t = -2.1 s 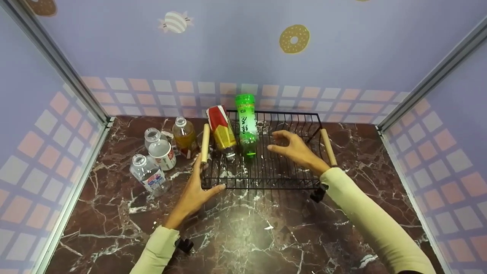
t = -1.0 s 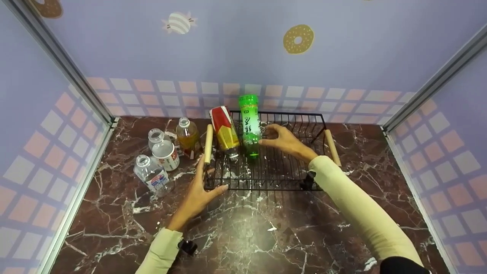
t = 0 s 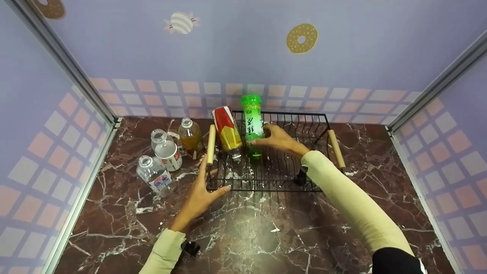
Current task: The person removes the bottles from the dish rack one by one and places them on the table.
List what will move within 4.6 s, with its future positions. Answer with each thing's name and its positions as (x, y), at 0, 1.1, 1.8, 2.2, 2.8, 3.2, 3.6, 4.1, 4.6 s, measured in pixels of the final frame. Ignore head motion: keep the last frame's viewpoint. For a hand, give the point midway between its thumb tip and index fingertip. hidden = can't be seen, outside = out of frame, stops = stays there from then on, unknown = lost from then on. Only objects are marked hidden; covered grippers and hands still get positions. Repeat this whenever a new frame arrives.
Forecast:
green plastic bottle: (253, 126) (277, 125) (283, 140) (277, 149) (274, 164) (273, 173) (269, 182) (267, 191) (267, 201)
left hand: (215, 168) (215, 167) (215, 167) (215, 167) (216, 168) (221, 167) (235, 176) (248, 189) (256, 200)
right hand: (255, 131) (280, 138) (288, 152) (289, 159) (290, 160) (289, 167) (286, 174) (282, 182) (278, 191)

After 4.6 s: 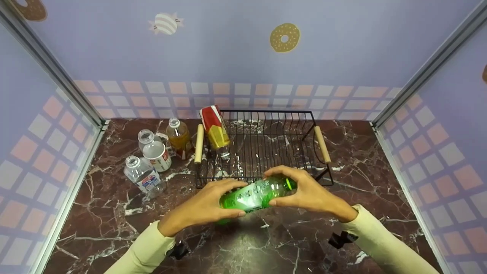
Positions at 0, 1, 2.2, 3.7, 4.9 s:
green plastic bottle: (254, 196) (253, 207) (231, 210) (153, 199) (151, 195)
left hand: (244, 196) (252, 206) (230, 208) (153, 198) (141, 189)
right hand: (264, 187) (257, 187) (264, 175) stops

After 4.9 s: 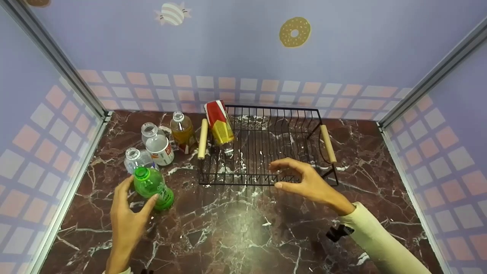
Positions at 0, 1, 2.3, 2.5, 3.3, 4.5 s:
left hand: (144, 183) (190, 161) (218, 160) (219, 159) (216, 157) (214, 158)
right hand: (271, 173) (278, 165) (284, 151) (281, 149) (265, 143) (234, 129)

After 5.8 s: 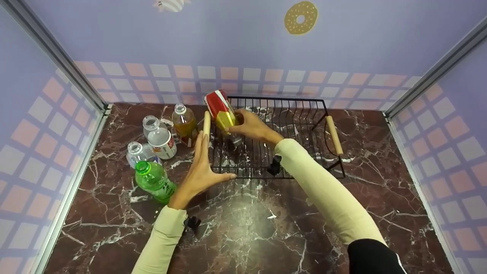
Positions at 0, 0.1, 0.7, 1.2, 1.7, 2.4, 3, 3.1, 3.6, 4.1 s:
bottle with red and yellow label: (223, 114) (224, 113) (255, 116) (281, 125) (292, 145) (292, 155) (292, 161) (292, 163) (286, 170) (281, 182)
left hand: (218, 151) (218, 151) (218, 151) (218, 151) (218, 151) (216, 151) (220, 152) (223, 152) (245, 162) (269, 179)
right hand: (226, 119) (230, 118) (261, 120) (288, 129) (302, 143) (304, 152) (304, 154) (304, 154) (298, 159) (289, 170)

